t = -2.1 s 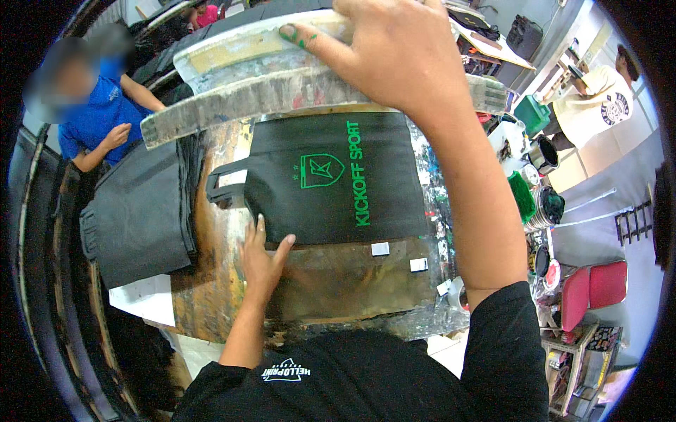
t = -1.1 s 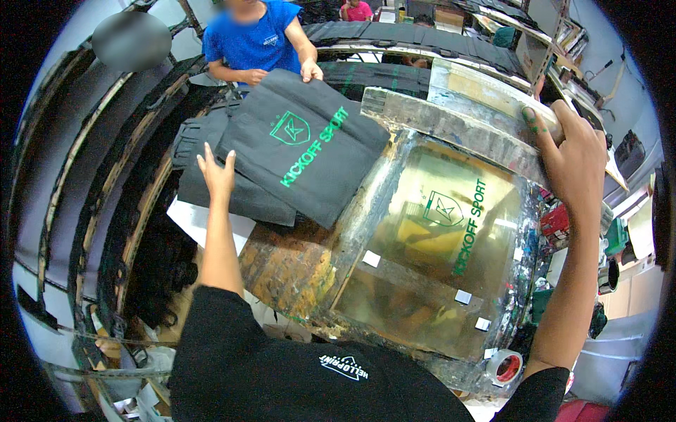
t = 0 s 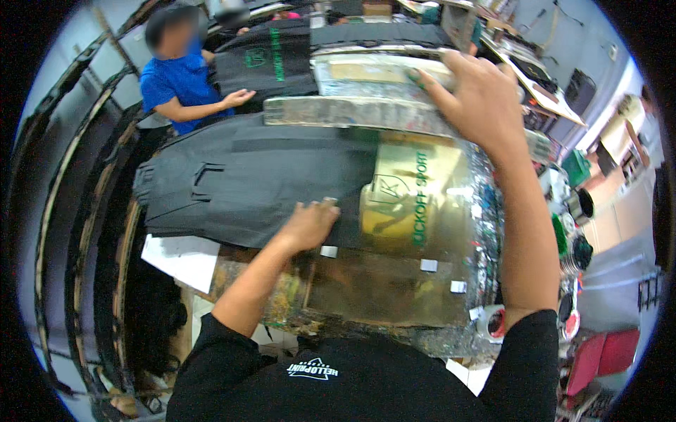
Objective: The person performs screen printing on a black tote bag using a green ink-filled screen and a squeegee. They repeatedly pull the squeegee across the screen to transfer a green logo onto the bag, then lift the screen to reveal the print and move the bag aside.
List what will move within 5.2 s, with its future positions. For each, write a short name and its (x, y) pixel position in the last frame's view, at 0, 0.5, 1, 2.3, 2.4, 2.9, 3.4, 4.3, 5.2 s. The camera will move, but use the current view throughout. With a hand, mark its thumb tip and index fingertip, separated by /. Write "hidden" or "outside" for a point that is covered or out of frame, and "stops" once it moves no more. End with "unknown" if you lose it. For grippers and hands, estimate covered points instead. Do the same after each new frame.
wooden screen printing frame: (396, 105) (430, 114) (406, 108) (393, 189) stops
wooden squeegee: (396, 72) (415, 79) (401, 83) (396, 234) (398, 216) (397, 130) (399, 118) (394, 162) (387, 242)
black tote bag: (290, 185) (399, 198) (393, 199) (302, 180) stops
left hand: (327, 218)/(331, 207) (441, 242)/(439, 214) (443, 246)/(439, 217) (335, 275)/(303, 236) (334, 277)/(303, 237) (334, 285)/(301, 245) (346, 191)/(325, 148) (391, 167)/(365, 157) (381, 255)/(360, 227)
right hand: (419, 76)/(450, 71) (420, 65)/(452, 82) (413, 64)/(449, 82) (415, 250)/(419, 225) (416, 233)/(419, 208) (410, 143)/(410, 119) (412, 131)/(411, 108) (411, 176)/(411, 153) (414, 247)/(409, 236)

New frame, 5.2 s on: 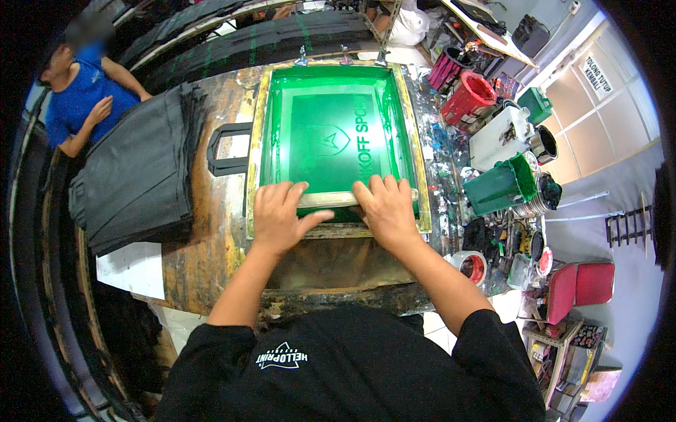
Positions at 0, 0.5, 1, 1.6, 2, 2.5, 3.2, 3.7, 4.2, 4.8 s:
wooden screen printing frame: (336, 146) (338, 146) (340, 114) (342, 40) (336, 41) (311, 34) (319, 31) (323, 38) (336, 55) (356, 45)
wooden squeegee: (336, 200) (343, 219) (338, 117) outside outside outside outside outside (337, 13) (346, 9)
black tote bag: (228, 149) (228, 149) (228, 149) (344, 150) (297, 141) (166, 149) (127, 46) (127, 46) (127, 46) hidden
black tote bag: (135, 171) (135, 171) (135, 171) (135, 171) (135, 171) (135, 171) (139, 165) (152, 153) (258, 177) (339, 151)
left hand: (331, 217)/(302, 189) (281, 247)/(248, 217) (231, 166)/(194, 143) (299, 213)/(265, 192) (203, 147)/(189, 119) (104, 185)/(85, 178) (166, 187)/(165, 183) (200, 180)/(199, 164) (334, 223)/(326, 195) (402, 229)/(401, 190)
right hand: (368, 201)/(360, 190) (370, 240)/(364, 213) (346, 130)/(388, 107) outside/(403, 4) outside outside outside outside (351, 10)/(392, 4) outside

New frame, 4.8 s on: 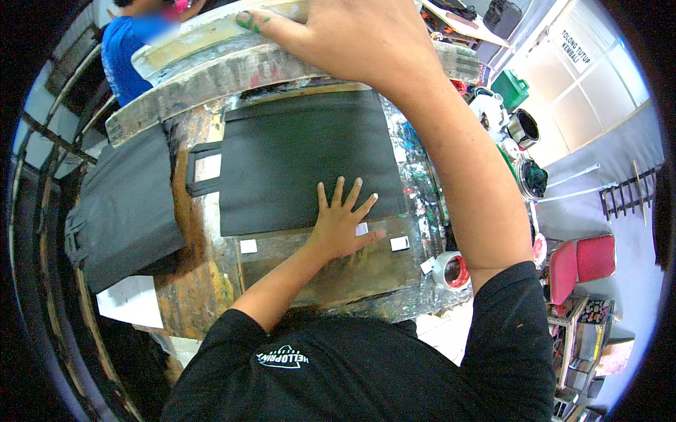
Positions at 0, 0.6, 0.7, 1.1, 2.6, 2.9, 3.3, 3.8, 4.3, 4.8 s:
wooden screen printing frame: (290, 61) (277, 75) (286, 123) (300, 155) (306, 160) stops
wooden squeegee: (259, 32) (253, 40) (269, 101) (309, 197) (297, 75) (291, 82) (292, 95) (299, 143) (308, 221) (312, 233)
black tote bag: (308, 164) (199, 171) stops
left hand: (380, 235)/(374, 195) (273, 187)/(246, 165) (195, 197)/(169, 172) (263, 259)/(224, 238) (253, 248)/(210, 212) (269, 109)/(244, 80) (286, 100)/(262, 97) (291, 152)/(262, 149) (299, 231)/(269, 228) (259, 266)/(226, 243)
right hand: (255, 8)/(292, 1) (258, 29)/(312, 16) (281, 106)/(319, 71) (343, 205)/(335, 176) (321, 87)/(313, 62) (316, 88)/(307, 68) (320, 102)/(311, 81) (329, 146)/(320, 128) (341, 215)/(333, 206) (334, 237)/(325, 220)

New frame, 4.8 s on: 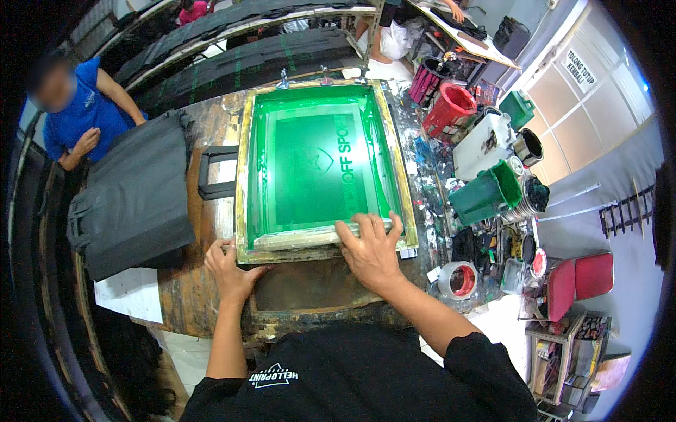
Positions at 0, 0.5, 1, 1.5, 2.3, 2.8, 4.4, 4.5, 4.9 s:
wooden screen printing frame: (320, 164) (320, 147) (311, 87) (317, 85) (301, 79) (295, 70) (317, 73) (317, 73) (312, 76)
wooden squeegee: (325, 237) (312, 192) (301, 37) (307, 38) (271, 30) (282, 25) (301, 36) (302, 37) (292, 40)
black tote bag: (217, 172) (217, 172) (322, 175) (318, 171) (171, 201) (122, 155) hidden hidden hidden
black tote bag: (134, 198) (134, 198) (134, 198) (134, 198) (134, 198) (134, 198) (320, 170) stops
left hand: (268, 268)/(236, 242) (237, 234)/(200, 210) (250, 228)/(219, 215) (237, 203)/(224, 188) (89, 220)/(80, 211) (196, 225)/(188, 218) (375, 214)/(372, 185) (376, 216)/(373, 187) (357, 206)/(339, 171)
right hand: (346, 243)/(340, 225) (342, 206)/(343, 167) (307, 25)/(352, 17) (306, 37)/(344, 14) (314, 30)/(353, 14) (327, 25)/(361, 9) (314, 16)/(351, 17) (313, 15)/(349, 16) (305, 17)/(340, 23)

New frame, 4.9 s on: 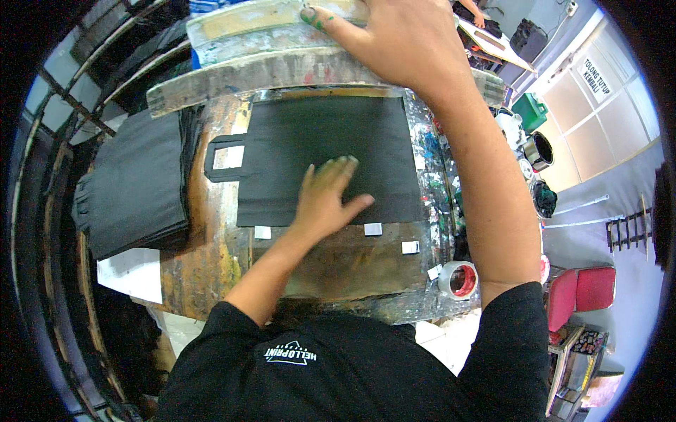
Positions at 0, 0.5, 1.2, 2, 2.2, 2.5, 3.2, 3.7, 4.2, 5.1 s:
wooden screen printing frame: (322, 63) (321, 141) (324, 150) (331, 156) (328, 156) (328, 156) (328, 156) (328, 156) (328, 156) (321, 128)
wooden squeegee: (301, 26) (328, 186) (328, 193) (322, 78) (322, 71) (317, 75) (319, 100) (320, 175) (324, 211) (312, 135)
black tote bag: (327, 161) (222, 156) stops
left hand: (362, 197)/(346, 161) (269, 240)/(240, 213) (276, 254)/(238, 221) (274, 264)/(238, 231) (267, 246)/(232, 208) (288, 110)/(266, 81) (306, 107)/(285, 102) (307, 184)/(282, 179) (309, 230)/(283, 201) (228, 191)/(186, 167)
right hand: (315, 4)/(351, 11) (363, 198)/(353, 167) (361, 206)/(351, 180) (340, 91)/(335, 65) (341, 83)/(337, 59) (339, 76)/(332, 66) (346, 102)/(337, 92) (354, 176)/(345, 167) (356, 218)/(346, 203) (329, 152)/(352, 110)

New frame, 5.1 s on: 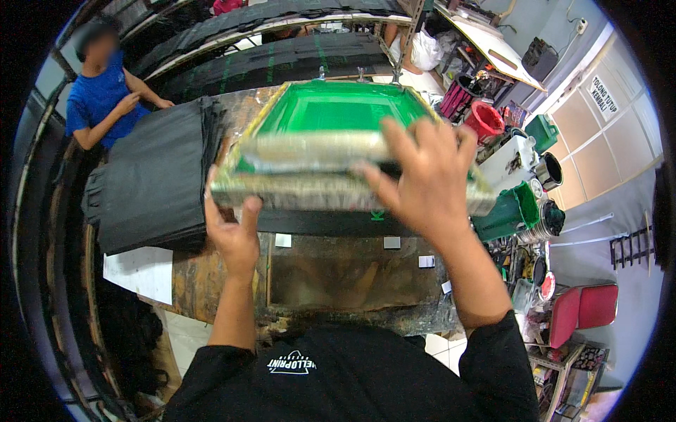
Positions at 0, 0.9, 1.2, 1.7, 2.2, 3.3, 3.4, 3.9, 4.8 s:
wooden screen printing frame: (346, 142) (348, 86) (348, 84) (342, 77) (343, 78) (348, 82) (348, 86) (359, 81) (353, 74)
wooden squeegee: (349, 150) (343, 40) (330, 38) (328, 40) (329, 41) (332, 39) (335, 43) (356, 45) (343, 40)
black tote bag: (333, 223) (329, 171) (219, 162) (156, 172) (158, 95) (158, 95) (158, 95) hidden hidden
black tote bag: (150, 179) (150, 179) (150, 179) (150, 179) hidden (187, 177) (225, 182) (342, 170) (346, 172)
left hand: (257, 199)/(213, 170) (231, 167)/(232, 143) (117, 158)/(117, 137) (104, 223)/(96, 233) (192, 222)/(180, 228) (235, 200)/(231, 186) (290, 209)/(283, 194) (398, 222)/(404, 201) (366, 247)/(353, 204)
right hand: (363, 167)/(387, 128) (365, 43)/(396, 26) (372, 45)/(402, 27) (387, 44)/(410, 27) (383, 48)/(406, 31) (372, 45)/(402, 31) (371, 45)/(400, 26) (364, 25)/(405, 45) (366, 34)/(408, 51)

